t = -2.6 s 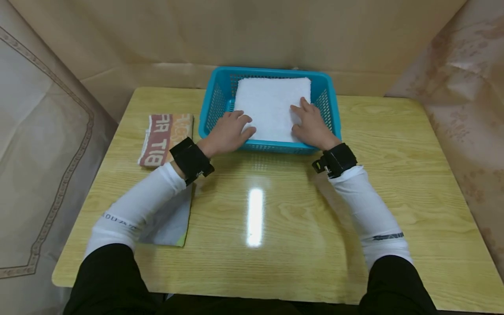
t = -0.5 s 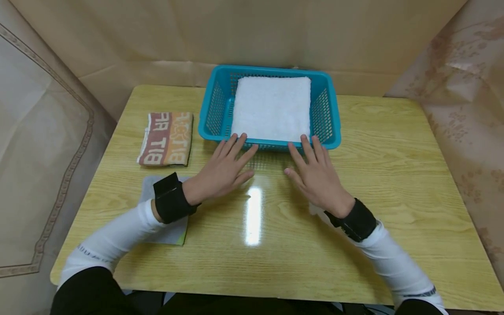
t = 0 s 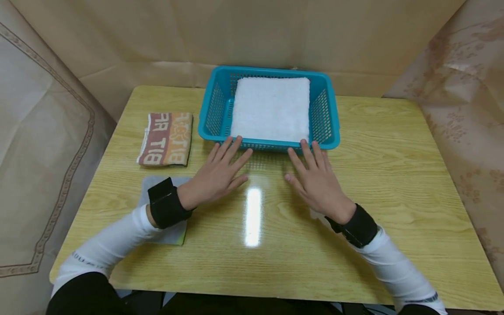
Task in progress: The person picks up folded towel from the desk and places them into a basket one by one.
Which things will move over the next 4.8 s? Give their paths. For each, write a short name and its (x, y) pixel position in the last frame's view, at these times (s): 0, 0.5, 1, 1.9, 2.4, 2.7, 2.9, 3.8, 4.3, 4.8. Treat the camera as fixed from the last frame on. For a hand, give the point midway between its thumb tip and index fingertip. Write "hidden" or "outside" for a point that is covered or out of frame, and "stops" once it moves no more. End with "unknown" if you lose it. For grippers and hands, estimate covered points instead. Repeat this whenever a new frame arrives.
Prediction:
folded gray towel: (164, 211) (164, 211) (164, 211) (164, 211) (164, 211) (164, 211) (164, 211) (167, 203) stops
left hand: (248, 164) (244, 168) (236, 171) (205, 170) (195, 173) (189, 180) (187, 182) (181, 201) (183, 200) (185, 200)
right hand: (290, 163) (289, 169) (287, 174) unknown

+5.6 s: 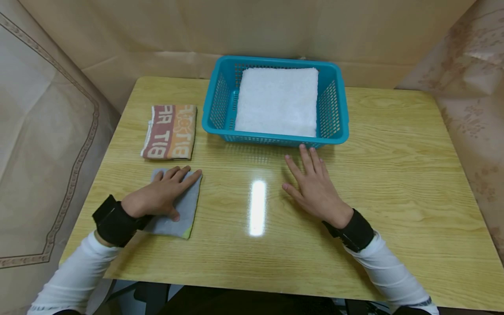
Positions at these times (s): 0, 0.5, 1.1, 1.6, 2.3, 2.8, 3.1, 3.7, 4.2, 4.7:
folded gray towel: (172, 203) (173, 202) (175, 203) (179, 203) (182, 202) (184, 201) (186, 201) stops
left hand: (192, 195) (193, 195) (195, 196) (197, 193) (198, 193) (200, 193) (201, 193) (203, 193) stops

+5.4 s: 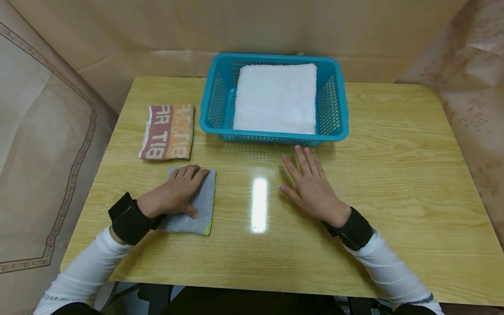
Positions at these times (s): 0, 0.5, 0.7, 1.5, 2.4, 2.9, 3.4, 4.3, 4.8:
folded gray towel: (188, 201) (188, 202) (187, 202) (192, 202) (197, 202) (198, 202) stops

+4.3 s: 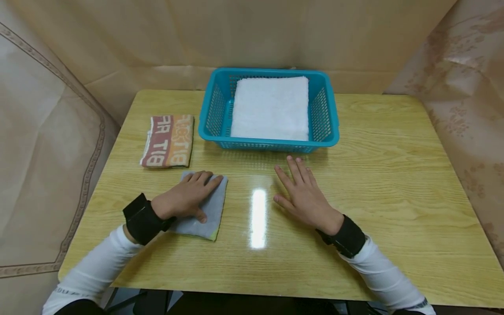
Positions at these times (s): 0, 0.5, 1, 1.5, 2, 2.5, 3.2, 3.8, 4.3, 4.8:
folded gray towel: (198, 207) (201, 206) (204, 206) (206, 205) (210, 205) (217, 205) (223, 205) (227, 206) (232, 207) (237, 208)

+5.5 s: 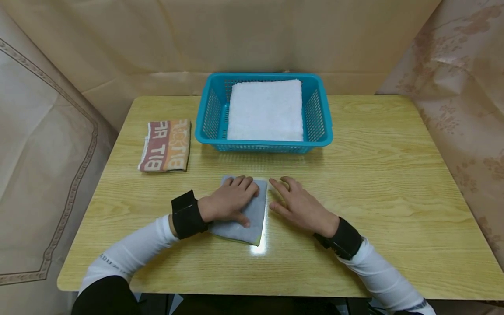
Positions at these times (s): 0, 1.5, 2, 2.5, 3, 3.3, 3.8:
folded gray towel: (240, 210) (239, 211) (240, 211) (245, 210) (250, 199) (251, 183) (259, 148)
left hand: (253, 211) (234, 191) (239, 195) (246, 195) (248, 194) (248, 179) (254, 148)
right hand: (272, 193) (257, 206) (254, 206) (257, 203) (263, 193) (265, 178) (273, 146)

